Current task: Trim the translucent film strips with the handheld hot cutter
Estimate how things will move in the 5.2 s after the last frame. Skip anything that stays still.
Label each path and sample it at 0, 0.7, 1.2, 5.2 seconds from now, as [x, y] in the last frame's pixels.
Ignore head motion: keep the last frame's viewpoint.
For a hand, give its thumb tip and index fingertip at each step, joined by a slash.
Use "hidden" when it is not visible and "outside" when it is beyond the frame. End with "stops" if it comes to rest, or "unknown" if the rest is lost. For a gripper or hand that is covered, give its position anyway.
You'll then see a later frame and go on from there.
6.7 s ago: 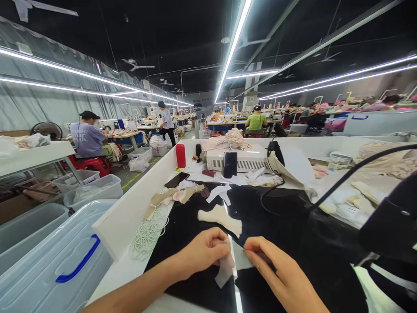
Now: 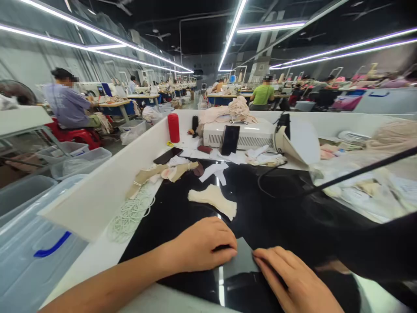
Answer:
translucent film strip: [240, 259] [244, 256] [245, 256] [260, 252]
translucent film strip: hidden outside [395, 269] [274, 295]
left hand: [242, 253]/[244, 262] [225, 250]/[236, 250] [225, 251]/[234, 249] [250, 279]/[240, 279]

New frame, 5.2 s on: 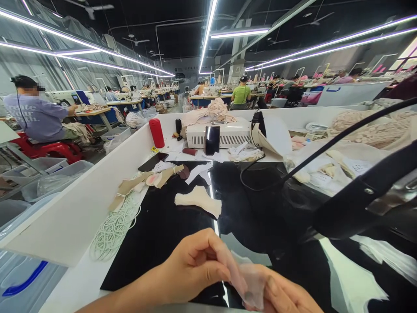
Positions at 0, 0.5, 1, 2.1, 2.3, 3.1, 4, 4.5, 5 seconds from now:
black handheld hot cutter: [369, 196] [369, 196] [369, 196] [369, 196] [369, 196] [369, 196] [369, 196] [369, 196] [351, 194]
translucent film strip: [240, 249] [240, 249] [240, 249] [230, 251] [230, 252] [235, 250] [235, 251] [248, 266] [250, 271]
translucent film strip: [251, 283] [242, 271] [237, 257] [234, 255] [234, 256] [238, 255] [239, 255] [254, 270] [256, 275]
left hand: [229, 272]/[222, 274] [244, 259]/[232, 250] [239, 259]/[233, 259] [224, 260]/[221, 266] [223, 260]/[220, 266] [235, 269]/[239, 261] [239, 266]/[236, 257] [253, 295]/[238, 270] [256, 304]/[241, 273]

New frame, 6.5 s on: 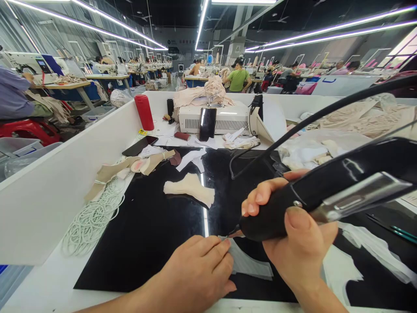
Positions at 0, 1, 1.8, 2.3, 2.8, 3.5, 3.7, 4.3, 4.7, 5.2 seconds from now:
black handheld hot cutter: [329, 193] [308, 184] outside [414, 234] [394, 229] [395, 229] [396, 229] [397, 223] outside outside
translucent film strip: [241, 260] [239, 259] [238, 254] [240, 254] [251, 259] [246, 257] stops
translucent film strip: [242, 262] [241, 261] [239, 256] [241, 256] [252, 259] [247, 258] stops
left hand: [239, 287]/[229, 257] [241, 285]/[230, 259] [233, 279]/[230, 259] [233, 279]/[230, 258] [253, 280]/[245, 253] [250, 282]/[248, 257] [249, 281]/[249, 256] [245, 280]/[250, 259] [248, 279]/[252, 262] [248, 282]/[253, 263]
right hand: [284, 205]/[287, 183] [265, 196]/[271, 179] [359, 239]/[355, 204] [339, 237]/[341, 218] [316, 226]/[342, 224] [318, 226]/[341, 227] [319, 226]/[343, 225] [332, 222]/[337, 217] [346, 228]/[346, 214] [351, 233]/[350, 215]

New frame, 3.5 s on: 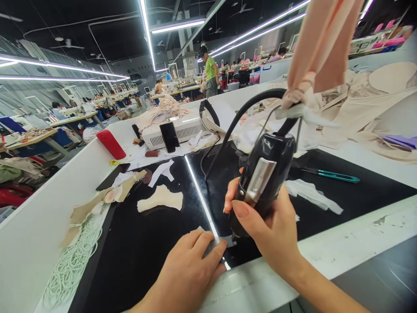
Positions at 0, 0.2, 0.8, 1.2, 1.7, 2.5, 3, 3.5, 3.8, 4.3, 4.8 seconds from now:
black handheld hot cutter: [263, 181] [263, 181] [263, 176] [272, 177] [275, 178] [207, 202] [198, 203] [193, 202] [197, 203] [206, 208] [203, 206]
translucent film strip: [222, 243] [221, 241] [222, 243] [223, 244] [224, 244] [199, 258] [196, 258] [195, 265] [195, 269] [192, 257] [195, 257]
translucent film strip: [223, 243] [223, 241] [223, 243] [224, 243] [225, 243] [199, 260] [197, 260] [196, 266] [195, 269] [192, 259] [196, 258]
left hand: [226, 263]/[225, 242] [227, 263]/[226, 240] [228, 264]/[228, 244] [230, 262]/[230, 245] [231, 265]/[231, 246] [188, 285]/[186, 272] [188, 273]/[188, 260] [185, 269]/[189, 272] [184, 270]/[189, 275] [178, 276]/[185, 269] [184, 288]/[190, 275]
right hand: [226, 196]/[247, 191] [226, 196]/[248, 189] [232, 190]/[247, 184] [240, 191]/[251, 180] [243, 193]/[253, 180] [181, 224]/[201, 191] [173, 227]/[193, 192] [164, 231]/[185, 198] [168, 233]/[186, 204] [179, 232]/[199, 201] [176, 227]/[194, 196]

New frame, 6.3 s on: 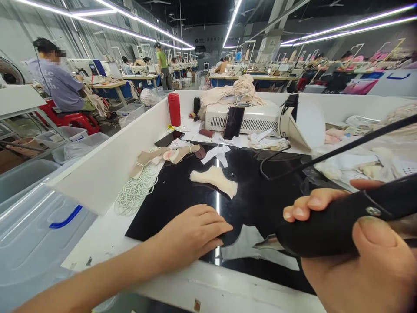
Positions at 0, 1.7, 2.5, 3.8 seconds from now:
black handheld hot cutter: [355, 222] [336, 219] [326, 219] [362, 233]
translucent film strip: [248, 244] [255, 249] [253, 250] [252, 235]
translucent film strip: [249, 246] [255, 251] [254, 252] [253, 237]
left hand: [225, 243]/[233, 232] [243, 273]/[263, 232] [244, 277]/[263, 230] [229, 243]/[229, 243]
right hand: [335, 208]/[351, 183] [342, 210]/[351, 187] [322, 213]/[332, 190] [383, 233]/[383, 198]

